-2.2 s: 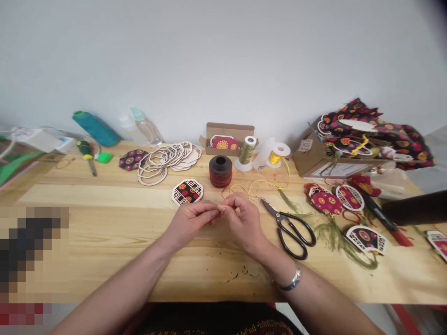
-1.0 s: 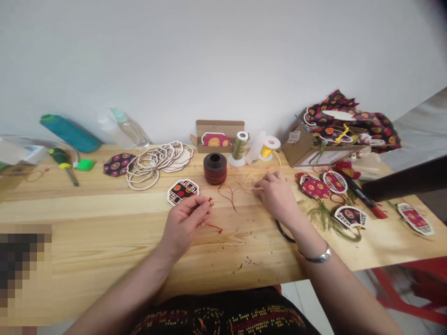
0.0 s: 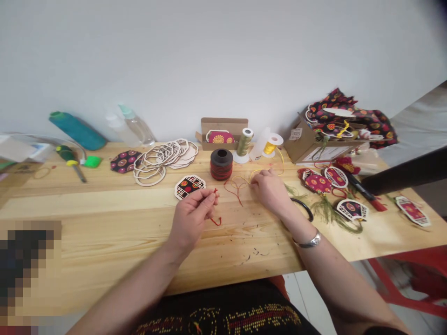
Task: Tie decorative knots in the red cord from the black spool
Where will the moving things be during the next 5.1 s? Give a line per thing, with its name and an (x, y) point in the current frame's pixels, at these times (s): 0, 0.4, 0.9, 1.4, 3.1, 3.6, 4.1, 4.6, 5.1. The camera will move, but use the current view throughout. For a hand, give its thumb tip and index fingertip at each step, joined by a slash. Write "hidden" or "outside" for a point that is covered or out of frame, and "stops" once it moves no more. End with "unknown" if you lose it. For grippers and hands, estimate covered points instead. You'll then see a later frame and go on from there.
short knotted red cord: (214, 210) (214, 210) (212, 211) (213, 211) (221, 204) (218, 213) (218, 213) (218, 216) (228, 204)
thin gold thread: (248, 178) (253, 179) (244, 184) (259, 184) (247, 202) (245, 200) (245, 202) (247, 198) (240, 194)
left hand: (216, 197)/(217, 195) (216, 195)/(216, 193) (215, 193)/(215, 194) (216, 193)/(216, 193) (224, 177)/(221, 178) (223, 187)/(219, 188) (225, 189)/(221, 190) (226, 192)/(227, 194) (234, 203)/(237, 205)
right hand: (253, 183)/(252, 186) (256, 177)/(256, 183) (247, 182)/(247, 188) (263, 176)/(265, 183) unknown

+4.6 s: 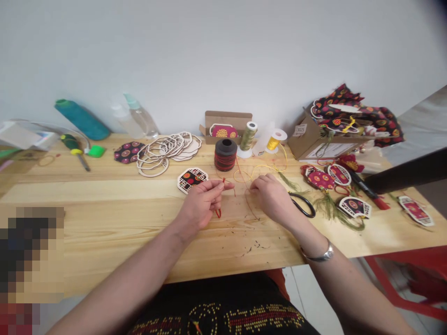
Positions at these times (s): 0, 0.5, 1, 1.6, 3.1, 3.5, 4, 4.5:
short knotted red cord: (219, 207) (230, 195) (225, 198) (222, 195) (220, 198) (221, 199) (222, 199) (222, 204)
thin gold thread: (249, 191) (242, 185) (239, 171) (231, 188) (231, 186) (231, 187) (231, 188) (231, 193)
left hand: (229, 184)/(229, 185) (236, 193)/(239, 197) (233, 187)/(235, 192) (229, 187)/(229, 190) (227, 186)/(227, 188) (230, 188)/(230, 192) (234, 190)/(231, 195) (235, 197)/(233, 204)
right hand: (253, 188)/(251, 193) (246, 181)/(242, 183) (251, 168)/(239, 162) (231, 189)/(225, 190) (236, 184)/(234, 187) (235, 186)/(232, 188) (235, 186)/(232, 189) (234, 190)/(233, 195)

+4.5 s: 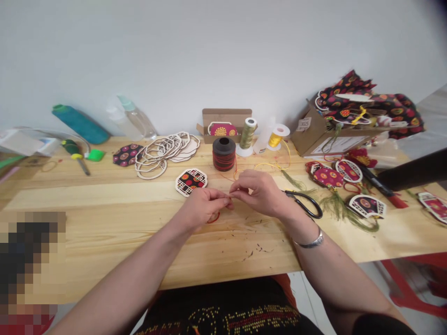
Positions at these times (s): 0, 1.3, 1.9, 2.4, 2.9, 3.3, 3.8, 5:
short knotted red cord: (221, 207) (220, 201) (227, 192) (229, 189) (230, 186) (226, 184) (224, 191) (222, 189)
thin gold thread: (230, 195) (228, 189) (231, 186) (231, 184) (231, 183) (230, 186) (229, 185) (223, 193)
left hand: (234, 199)/(233, 206) (230, 191)/(231, 196) (226, 188)/(233, 187) (227, 192)/(232, 185) (225, 191)/(230, 189) (222, 188)/(226, 189) (228, 190)/(228, 196) (220, 187)/(224, 191)
right hand: (233, 192)/(232, 196) (229, 189)/(228, 189) (229, 186)/(229, 190) (229, 186)/(230, 190) (229, 186)/(229, 190) (229, 186)/(225, 183) (229, 183)/(225, 188) (229, 196)/(229, 200)

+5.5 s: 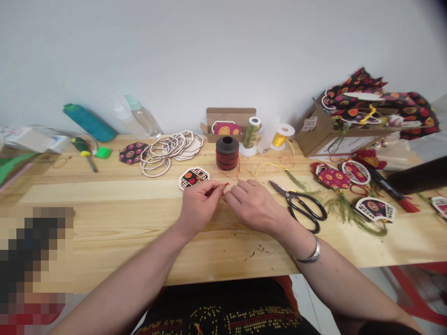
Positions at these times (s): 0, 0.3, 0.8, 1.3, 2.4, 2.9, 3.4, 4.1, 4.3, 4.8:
short knotted red cord: (225, 189) (229, 192) (227, 184) (224, 185) (227, 191) (231, 191) (228, 190) (227, 191) (224, 201) (225, 197)
thin gold thread: (225, 193) (231, 188) (230, 184) (225, 187) hidden (233, 185) stops
left hand: (225, 187)/(229, 189) (229, 192)/(236, 195) (223, 185)/(228, 187) (222, 184)/(226, 184) (229, 190)/(233, 192) (232, 193)/(234, 196) (231, 189)/(232, 191) (230, 188)/(229, 194) stops
right hand: (232, 196)/(232, 201) (235, 189)/(233, 194) (234, 186)/(235, 194) (232, 193)/(230, 196) (237, 193)/(235, 197) (233, 183)/(229, 185) (236, 187)/(229, 186) (231, 184)/(232, 188) stops

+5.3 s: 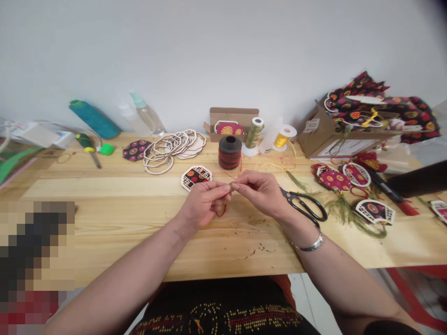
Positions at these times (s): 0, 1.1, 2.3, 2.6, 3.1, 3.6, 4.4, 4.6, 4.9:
short knotted red cord: (226, 195) (230, 188) (225, 181) (225, 181) (230, 189) (231, 182) stops
left hand: (233, 187)/(230, 196) (229, 190)/(233, 188) (223, 183)/(225, 187) (223, 182)/(225, 187) (231, 193)/(237, 196) (228, 186)/(232, 190) (225, 182)/(228, 180) stops
right hand: (234, 186)/(231, 188) (233, 183)/(235, 191) (233, 188)/(232, 197) (234, 188)/(233, 196) (238, 188)/(234, 191) (235, 184)/(233, 190) (233, 189)/(232, 196) (232, 192)/(231, 199) (232, 192)/(232, 200)

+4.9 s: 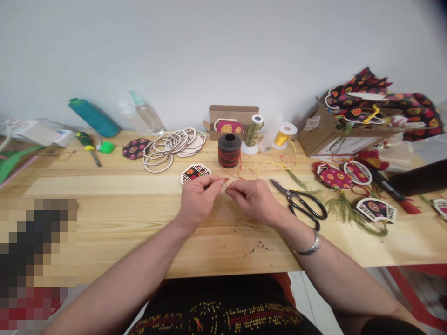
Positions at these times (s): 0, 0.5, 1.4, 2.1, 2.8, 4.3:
short knotted red cord: (227, 181) (235, 190) (228, 179) (229, 184) (227, 177) (232, 179)
thin gold thread: (226, 187) (234, 185) (227, 185) (229, 184) (229, 182) (234, 180)
left hand: (223, 180)/(227, 180) (236, 192)/(240, 194) (225, 180)/(227, 182) (228, 186)/(233, 185) (225, 179)/(227, 179) (229, 184)/(231, 182)
right hand: (232, 190)/(232, 198) (238, 182)/(234, 188) (233, 189)/(228, 194) (239, 189)/(236, 193) (233, 186)/(232, 191) (235, 181)/(239, 192)

